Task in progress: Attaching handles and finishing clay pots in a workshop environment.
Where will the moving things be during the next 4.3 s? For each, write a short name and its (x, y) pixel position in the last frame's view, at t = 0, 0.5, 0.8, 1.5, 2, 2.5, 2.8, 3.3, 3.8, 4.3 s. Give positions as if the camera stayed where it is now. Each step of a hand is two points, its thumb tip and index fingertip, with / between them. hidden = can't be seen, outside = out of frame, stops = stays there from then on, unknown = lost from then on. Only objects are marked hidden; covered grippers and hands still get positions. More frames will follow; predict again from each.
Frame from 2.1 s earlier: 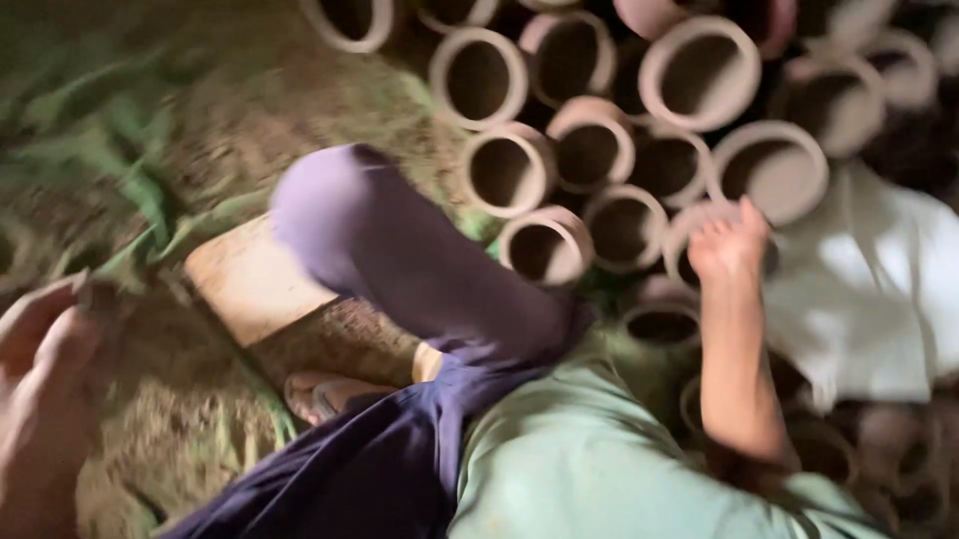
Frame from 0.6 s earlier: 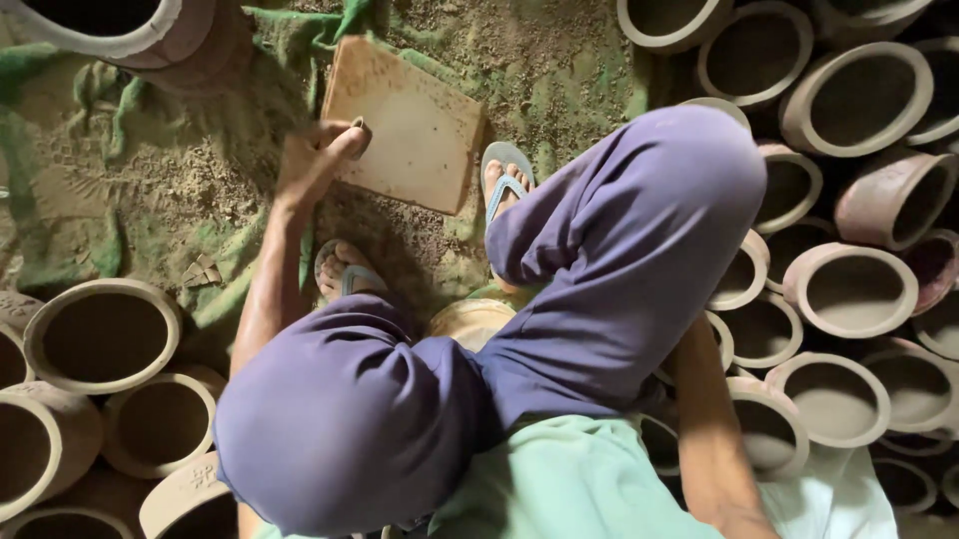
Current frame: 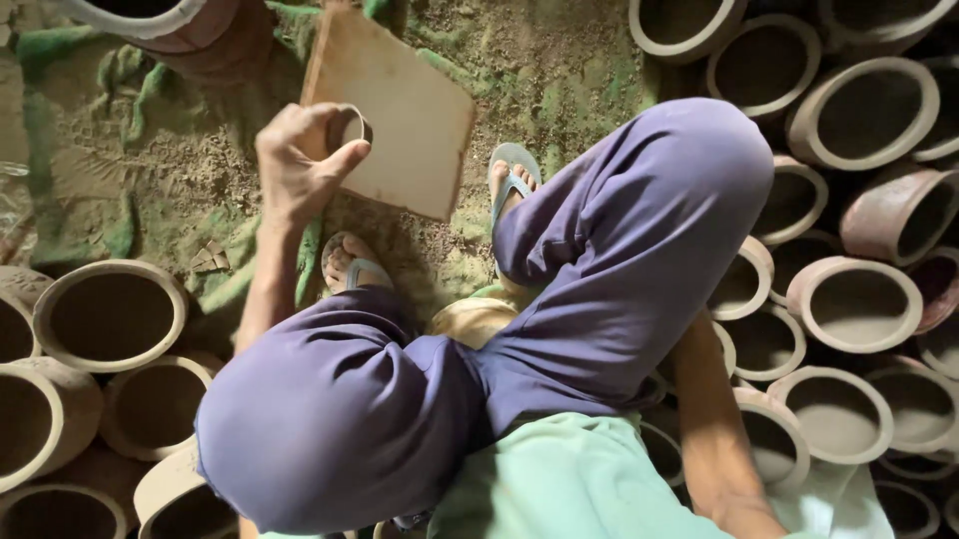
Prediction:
clay pot with embossed mark: (138, 9) (138, 9) outside (345, 197) (384, 178) (353, 204) (368, 189) (346, 240) (372, 204) (391, 205)
metal ring scraper: (346, 130) (271, 134) (261, 93) (314, 233) (419, 247) hidden hidden hidden (323, 252) (345, 233)
square wooden board: (390, 114) (385, 200) stops
left hand: (375, 148)/(342, 111) (309, 150)/(258, 114) (288, 106)/(238, 79) (359, 213)/(353, 216) (432, 269)/(423, 242) (317, 270)/(322, 257) (228, 309)/(238, 292) (202, 312)/(222, 293) (326, 250)/(335, 239) (342, 232)/(343, 221)
right hand: (664, 276)/(665, 260) (670, 224)/(660, 206) (575, 129)/(564, 106) (822, 262)/(823, 238) (546, 246)/(529, 206) (365, 193)/(377, 143) (357, 204)/(349, 164) (353, 299)/(334, 282) (366, 272)/(373, 248) (379, 271)/(382, 252)

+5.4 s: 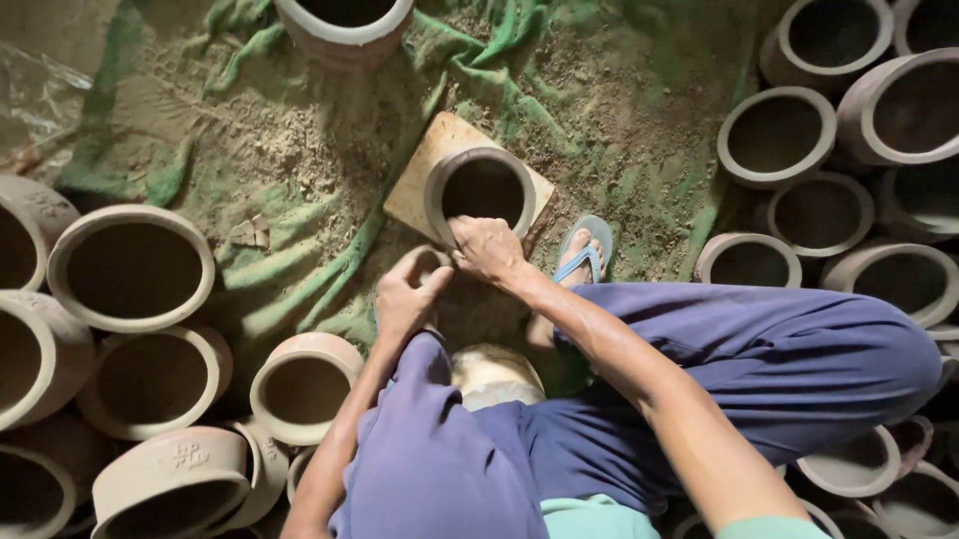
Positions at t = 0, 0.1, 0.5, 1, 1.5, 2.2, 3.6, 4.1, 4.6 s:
clay pot with embossed mark: (479, 196) (479, 195) (484, 191) (474, 192) (474, 182) (484, 186) (489, 172) (486, 176) (486, 183)
metal ring scraper: (432, 265) (402, 254) (378, 248) (368, 238) (402, 198) hidden (425, 201) (433, 146) (466, 107)
left hand: (441, 264)/(425, 246) (421, 261)/(409, 242) (385, 248)/(379, 229) (351, 237)/(369, 222) (403, 200)/(408, 191) (506, 132)/(490, 124) (428, 198)/(419, 186) (448, 140)/(442, 132) (495, 121)/(484, 105)
right hand: (453, 245)/(458, 235) (457, 251)/(459, 235) (419, 223)/(440, 168) (443, 243)/(445, 213) (453, 247)/(453, 215) (452, 238)/(469, 234) (456, 230)/(463, 209) (460, 231)/(464, 220) (503, 236)/(495, 220)

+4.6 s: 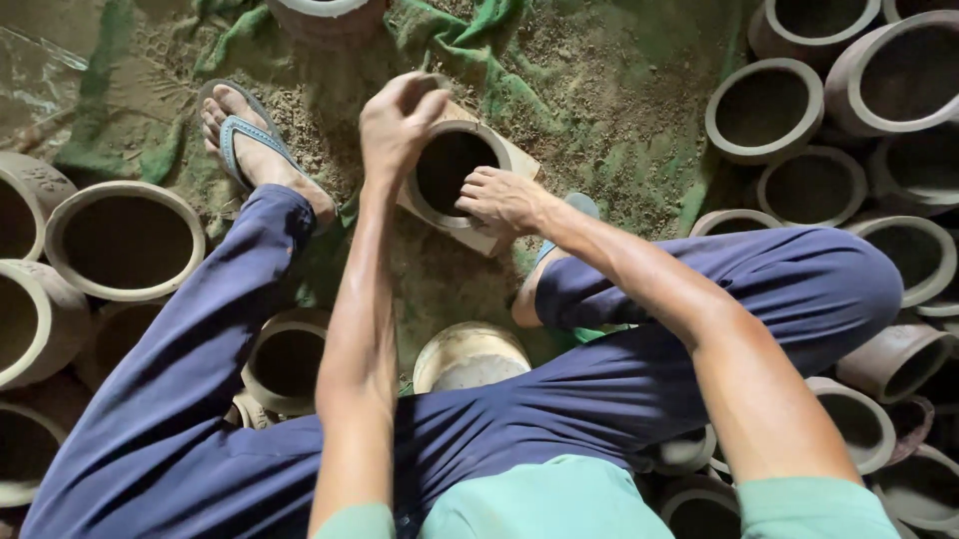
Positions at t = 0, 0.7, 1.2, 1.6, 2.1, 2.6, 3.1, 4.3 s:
clay pot with embossed mark: (456, 172) (454, 173) (461, 178) (469, 175) (476, 179) (476, 147) (406, 169) (458, 227)
metal ring scraper: (426, 90) (413, 122) (415, 110) (407, 176) (375, 158) (334, 137) (319, 156) (356, 162)
left hand: (453, 103)/(445, 90) (432, 114)/(427, 111) (441, 118)/(436, 109) (402, 170)/(411, 167) (533, 158)/(497, 140) (338, 137)/(343, 127) (284, 156)/(322, 139) (330, 171)/(356, 169)
right hand: (475, 227)/(466, 211) (439, 224)/(450, 221) (459, 246)/(455, 220) (440, 231)/(449, 220) (446, 240)/(452, 226) (457, 163)/(453, 167) (453, 145)/(445, 168) (510, 179)/(475, 184)

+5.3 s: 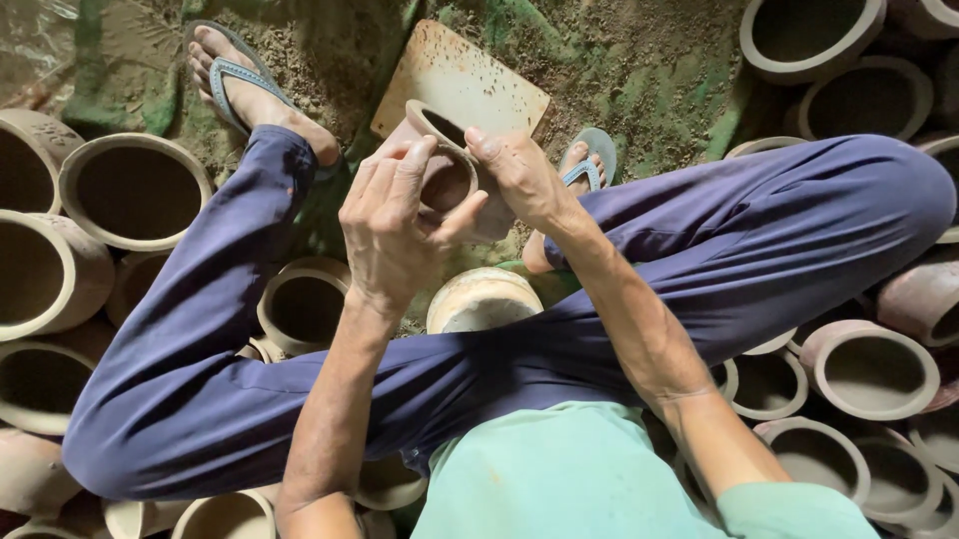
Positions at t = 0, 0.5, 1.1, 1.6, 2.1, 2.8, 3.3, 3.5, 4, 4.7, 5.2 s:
clay pot with embossed mark: (447, 165) (445, 159) (450, 155) (451, 146) (457, 147) (460, 147) (475, 137) stops
metal ring scraper: (442, 178) (447, 178) (422, 218) (445, 166) (406, 225) (445, 191) (428, 216) (461, 174) (464, 193) (443, 221) (453, 223)
left hand: (477, 191)/(427, 136) (484, 194)/(431, 134) (451, 232)/(408, 178) (484, 185)/(430, 122) (443, 243)/(400, 179) (476, 205)/(427, 139) (472, 231)/(412, 159) (498, 200)/(444, 122) (495, 213)/(451, 136) (488, 231)/(450, 161) (497, 231)/(456, 169)
right hand: (474, 133)/(472, 179) (477, 130)/(475, 177) (480, 123)/(499, 170) (481, 117)/(501, 170) (524, 80)/(486, 109) (527, 81)/(481, 97) (563, 66)/(511, 71) (553, 70)/(500, 87) (523, 82)/(500, 125) (515, 87)/(486, 117) (513, 86)/(485, 116)

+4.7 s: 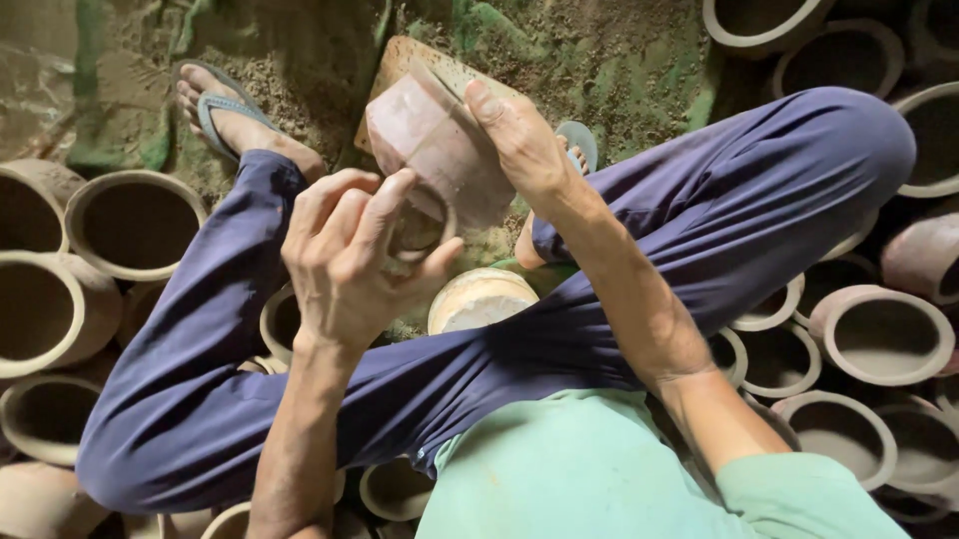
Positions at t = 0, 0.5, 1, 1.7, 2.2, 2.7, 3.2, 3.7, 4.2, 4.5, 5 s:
clay pot with embossed mark: (442, 144) (448, 146) (429, 154) (393, 193) (411, 186) (407, 185) (409, 169) (374, 197) (382, 213) (379, 218) (397, 224)
metal ring scraper: (417, 223) (427, 224) (454, 225) (303, 137) (351, 209) (351, 269) (380, 274) (229, 126) (295, 134) (278, 148) (306, 152)
left hand: (463, 229)/(417, 164) (472, 228)/(424, 172) (492, 252)/(466, 175) (263, 146)/(321, 128) (374, 210)/(301, 150) (402, 274)/(341, 214) (422, 273)/(363, 216) (196, 151)/(246, 123) (244, 140)/(307, 105) (243, 166)/(282, 111) (261, 158)/(310, 134)
right hand: (479, 88)/(457, 121) (477, 87)/(457, 120) (464, 111)/(454, 154) (430, 196)/(446, 214) (436, 169)/(447, 199) (439, 155)/(473, 196) (444, 134)/(459, 186) (418, 202)/(450, 220) (405, 221)/(415, 233) (418, 215)/(442, 236) (430, 189)/(444, 228)

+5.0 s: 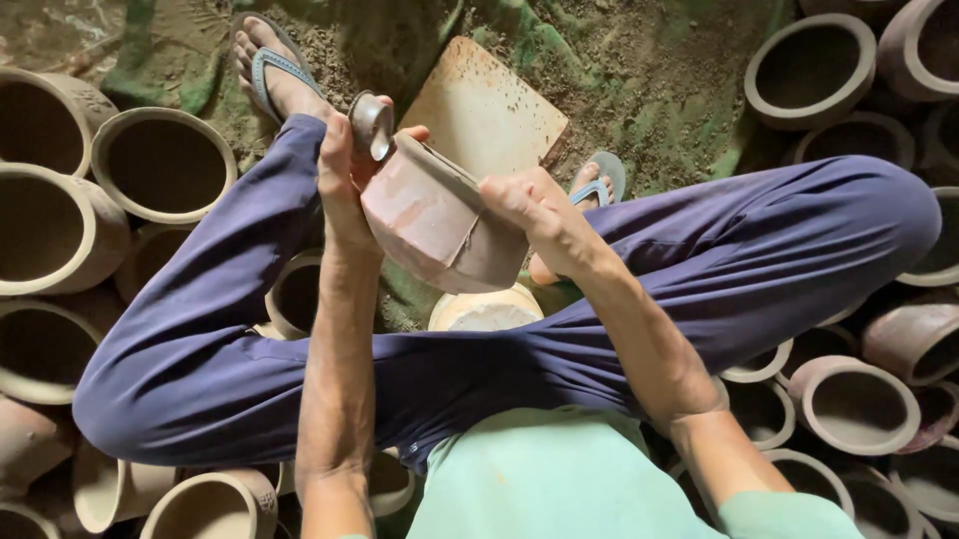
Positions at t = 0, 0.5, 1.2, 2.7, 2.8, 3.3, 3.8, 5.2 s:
clay pot with embossed mark: (445, 214) (461, 198) (462, 200) (487, 176) (488, 172) (491, 172) (493, 170) (458, 206)
metal ring scraper: (372, 126) (480, 222) (427, 247) (450, 258) (440, 264) (482, 222) (442, 248) (336, 133)
left hand: (330, 121)/(379, 110) (518, 236)/(469, 169) (483, 259)/(428, 195) (486, 264)/(451, 198) (476, 278)/(446, 209) (518, 238)/(471, 171) (483, 260)/(432, 190) (297, 135)/(357, 109)
right hand: (491, 187)/(489, 227) (504, 163)/(475, 210) (507, 165)/(496, 210) (547, 125)/(523, 169) (561, 112)/(518, 140) (564, 112)/(515, 119) (581, 95)/(532, 104) (515, 223)/(493, 230)

